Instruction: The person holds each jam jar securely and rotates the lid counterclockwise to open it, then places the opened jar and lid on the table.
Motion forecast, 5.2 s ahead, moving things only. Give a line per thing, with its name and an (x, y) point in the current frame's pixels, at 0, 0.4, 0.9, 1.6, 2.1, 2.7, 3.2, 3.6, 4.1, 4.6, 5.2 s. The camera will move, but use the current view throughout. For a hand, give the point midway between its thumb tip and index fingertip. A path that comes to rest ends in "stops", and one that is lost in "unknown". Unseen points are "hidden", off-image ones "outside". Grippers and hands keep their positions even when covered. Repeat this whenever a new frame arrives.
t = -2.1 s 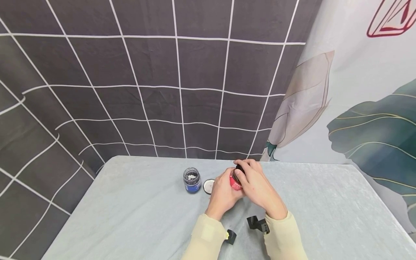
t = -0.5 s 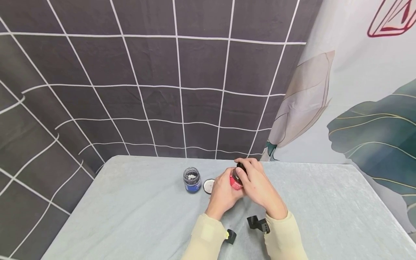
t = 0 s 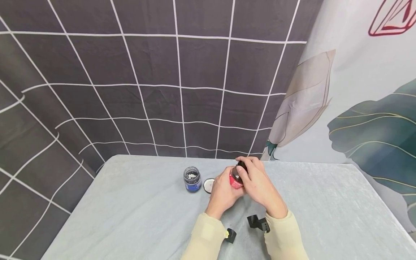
black jar lid with white lining: (242, 167) (243, 167) (244, 165) (246, 165) (247, 163) (248, 162) stops
right hand: (240, 165) (241, 164) (242, 163) (243, 162) (244, 161) (246, 160) (247, 159) stops

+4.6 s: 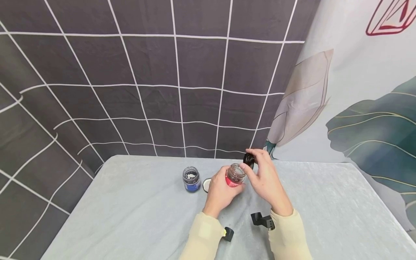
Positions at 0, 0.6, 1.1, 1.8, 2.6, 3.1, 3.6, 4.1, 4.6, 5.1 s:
black jar lid with white lining: (249, 160) (250, 160) (251, 160) (253, 161) (253, 163) (254, 165) (256, 167) (256, 170) (256, 173) (254, 176)
right hand: (247, 158) (248, 159) (250, 159) (252, 160) (252, 161) (254, 165) (256, 167) (257, 170) (256, 174) (254, 176)

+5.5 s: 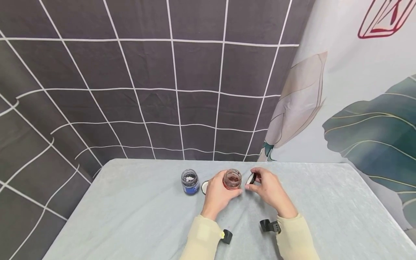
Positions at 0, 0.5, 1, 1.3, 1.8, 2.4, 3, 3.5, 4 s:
black jar lid with white lining: (251, 179) (250, 181) (249, 182) (249, 183) (249, 184) stops
right hand: (253, 180) (252, 181) (251, 182) (251, 183) (250, 184) (250, 187) stops

